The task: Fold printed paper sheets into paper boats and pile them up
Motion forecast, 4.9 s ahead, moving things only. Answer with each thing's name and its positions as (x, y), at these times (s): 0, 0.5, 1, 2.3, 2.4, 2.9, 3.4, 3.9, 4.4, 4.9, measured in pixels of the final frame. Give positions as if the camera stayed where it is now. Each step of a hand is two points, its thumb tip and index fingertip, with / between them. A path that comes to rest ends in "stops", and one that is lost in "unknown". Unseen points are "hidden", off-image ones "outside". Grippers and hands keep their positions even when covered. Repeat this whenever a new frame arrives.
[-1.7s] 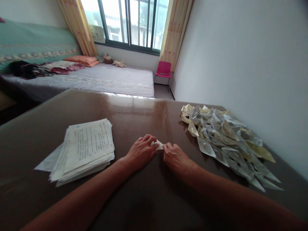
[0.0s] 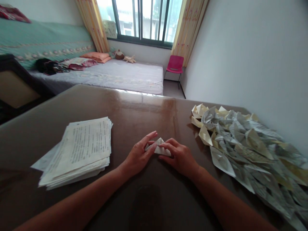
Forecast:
folded paper boat: (161, 148) (158, 143) (160, 149) (161, 155) stops
left hand: (157, 145)/(157, 133) (161, 149)/(159, 134) (161, 151)/(159, 135) (153, 153)/(160, 146) (152, 152)/(156, 150) (153, 154)/(153, 157) (158, 162)/(160, 161) (159, 163)/(161, 159) (158, 163)/(161, 160) (156, 158)/(160, 156)
right hand: (161, 157)/(159, 147) (163, 151)/(160, 146) (163, 154)/(159, 149) (166, 153)/(163, 147) (169, 153)/(164, 148) (171, 158)/(164, 154) (168, 153)/(162, 149) (166, 154)/(160, 143) (168, 152)/(162, 142) (167, 160)/(163, 155)

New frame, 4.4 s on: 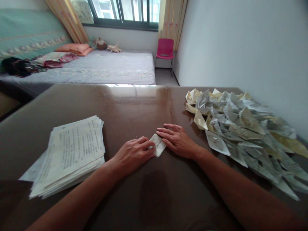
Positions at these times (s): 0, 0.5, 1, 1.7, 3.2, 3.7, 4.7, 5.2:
folded paper boat: (157, 145) (157, 146) (156, 145) (156, 146) (157, 146) (154, 145) (158, 136) (157, 141)
left hand: (154, 155)/(157, 151) (152, 151)/(156, 148) (150, 142)/(152, 141) (149, 142)/(152, 138) (143, 154)/(148, 150) (144, 152)/(147, 151) (153, 140)/(151, 138) (153, 146)/(154, 148)
right hand: (163, 142)/(156, 134) (164, 150)/(159, 146) (161, 140)/(162, 141) (161, 139)/(162, 137) (170, 151)/(165, 150) (162, 148)/(157, 142) (158, 142)/(161, 136) (161, 144)/(158, 143)

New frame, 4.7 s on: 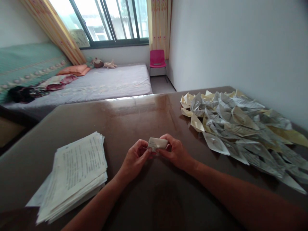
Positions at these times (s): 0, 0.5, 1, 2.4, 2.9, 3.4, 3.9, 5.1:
folded paper boat: (157, 144) (157, 149) (156, 147) (156, 147) (156, 146) (154, 147) (155, 152) (152, 151)
left hand: (152, 148)/(150, 148) (153, 155)/(154, 157) (150, 148)/(152, 146) (151, 157)/(153, 150) (151, 155)/(150, 153) (149, 151)/(153, 144) (152, 152)/(156, 146) (148, 159)/(151, 154)
right hand: (157, 150)/(159, 144) (161, 152)/(159, 151) (162, 146)/(161, 145) (169, 155)/(164, 152) (168, 152)/(167, 153) (158, 150)/(155, 142) (157, 153)/(151, 148) (161, 156)/(152, 154)

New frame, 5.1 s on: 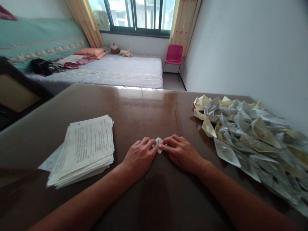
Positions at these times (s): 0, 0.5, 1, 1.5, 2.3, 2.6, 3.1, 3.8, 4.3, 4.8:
folded paper boat: (159, 145) (159, 144) (159, 146) (161, 148) (162, 146) (162, 149) (160, 141) (161, 137) (165, 141) (166, 141)
left hand: (154, 151)/(158, 148) (157, 157)/(161, 146) (156, 150)/(161, 143) (158, 143)/(158, 140) (159, 142)/(159, 144) (159, 144)/(161, 145) (152, 134)/(152, 136) (156, 143)/(155, 141) (158, 146)/(157, 147) (159, 148)/(158, 150)
right hand: (167, 152)/(159, 148) (165, 150)/(159, 140) (162, 146)/(158, 136) (164, 146)/(162, 143) (167, 143)/(166, 146) (165, 145)/(165, 146) (170, 137)/(171, 139) (172, 137)/(172, 138) (165, 149)/(167, 138) (166, 145)/(167, 139)

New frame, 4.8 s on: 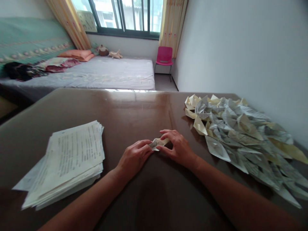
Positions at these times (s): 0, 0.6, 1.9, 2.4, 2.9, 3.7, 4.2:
folded paper boat: (158, 144) (156, 147) (158, 149) (156, 150) (155, 150) (159, 150) (163, 147)
left hand: (152, 151)/(151, 153) (154, 154)/(156, 154) (155, 152)/(151, 154) (155, 152)/(155, 152) (153, 154)/(150, 150) (149, 156)/(152, 158) (152, 157)/(153, 156)
right hand: (158, 147)/(160, 142) (159, 150)/(159, 149) (159, 152)/(160, 150) (158, 151)/(157, 152) (162, 150)/(164, 150) (163, 152)/(163, 148) (163, 150)/(161, 149)

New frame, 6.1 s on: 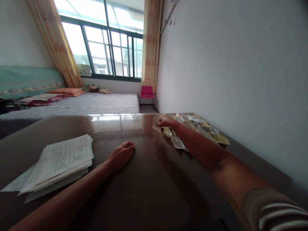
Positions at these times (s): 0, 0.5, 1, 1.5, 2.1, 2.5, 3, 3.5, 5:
folded paper boat: (157, 126) (162, 129) stops
printed paper sheet: (65, 158) (65, 158) (65, 158) (65, 158) (65, 158) (74, 162) (70, 164) (68, 166) (123, 158)
left hand: (133, 150)/(136, 151) (130, 151)/(133, 152) (83, 149)/(91, 145) (57, 166)/(64, 162) (61, 166)/(64, 161) (62, 166)/(65, 161) (60, 165)/(64, 161) (59, 166)/(63, 163) (52, 158)/(57, 156)
right hand: (158, 123)/(159, 122) (158, 120)/(159, 117) (133, 154)/(137, 153) (73, 171)/(74, 161) (73, 155)/(79, 147) (78, 152)/(81, 150) (73, 151)/(80, 152) (70, 154)/(72, 155) (139, 153)/(131, 155)

